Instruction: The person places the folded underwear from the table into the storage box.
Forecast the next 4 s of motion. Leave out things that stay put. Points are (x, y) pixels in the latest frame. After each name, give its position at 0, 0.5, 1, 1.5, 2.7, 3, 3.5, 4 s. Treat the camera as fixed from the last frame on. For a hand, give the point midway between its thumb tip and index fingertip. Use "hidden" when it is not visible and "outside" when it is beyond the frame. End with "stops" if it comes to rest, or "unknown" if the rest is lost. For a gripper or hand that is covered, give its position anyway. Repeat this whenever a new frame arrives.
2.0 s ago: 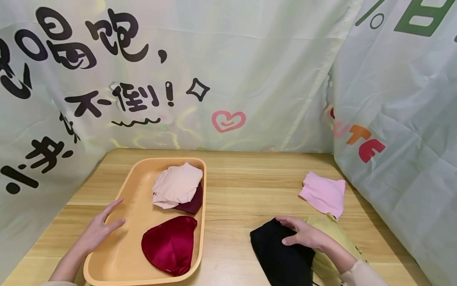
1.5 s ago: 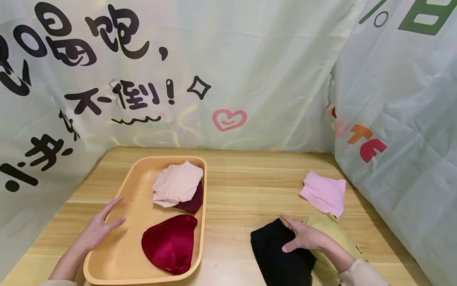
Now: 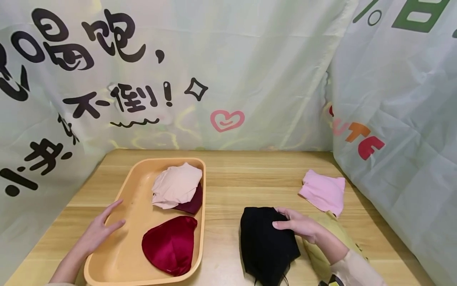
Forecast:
black folded bra: (268, 242) (260, 227) (251, 209) (234, 197) (208, 197) (200, 200) (181, 214) (173, 231)
right hand: (276, 218) (275, 198) (266, 190) (252, 181) (231, 182) (223, 185) (202, 200) (190, 214)

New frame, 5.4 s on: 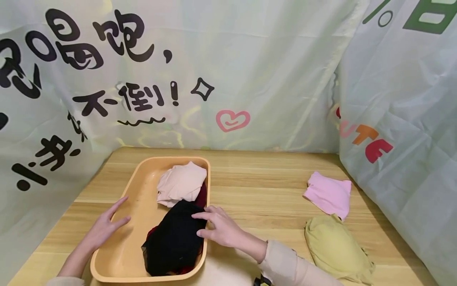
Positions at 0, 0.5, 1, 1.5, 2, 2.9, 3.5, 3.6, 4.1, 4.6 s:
right hand: (197, 226) (216, 219) (240, 211) (266, 209) (290, 213) (327, 224) (346, 232) stops

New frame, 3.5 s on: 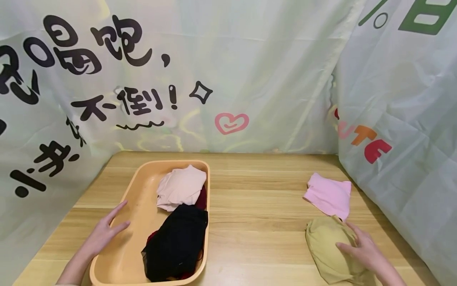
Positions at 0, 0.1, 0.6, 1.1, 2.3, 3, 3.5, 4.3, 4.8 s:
yellow-green folded bra: (336, 250) (336, 250) (334, 251) (332, 245) (310, 217) (282, 210) (271, 209) (253, 213) (241, 215)
right hand: (347, 233) (347, 233) (345, 235) (345, 232) (328, 211) (301, 204) (286, 202) (268, 204) (257, 206)

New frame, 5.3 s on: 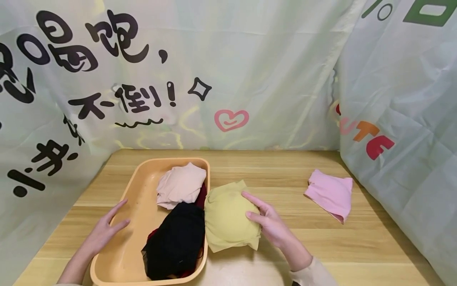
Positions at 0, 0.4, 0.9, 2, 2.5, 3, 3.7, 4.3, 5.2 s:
yellow-green folded bra: (232, 217) (229, 218) (228, 217) (187, 233) (178, 238) (176, 240) stops
right hand: (248, 204) (246, 206) (244, 204) (203, 216) (189, 226) (188, 228) (193, 232) (203, 229) (243, 207)

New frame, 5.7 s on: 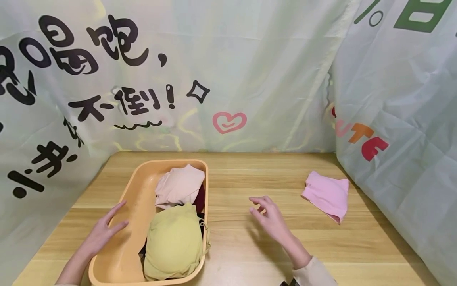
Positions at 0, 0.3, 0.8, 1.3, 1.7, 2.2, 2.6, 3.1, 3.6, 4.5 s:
right hand: (253, 206) (262, 203) (271, 201) (284, 197) (292, 194) (299, 191) (305, 191) (306, 191) (311, 192) (334, 187)

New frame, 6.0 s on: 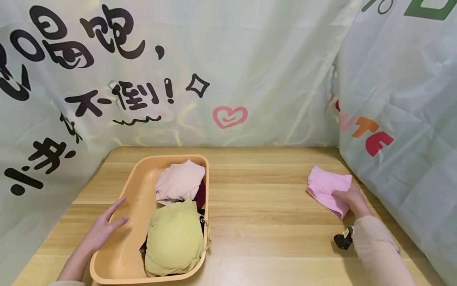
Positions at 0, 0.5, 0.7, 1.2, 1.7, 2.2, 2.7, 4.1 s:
bright pink folded underwear: hidden (330, 188) (331, 189) (332, 187) (323, 184) (314, 182) (303, 181) (274, 177)

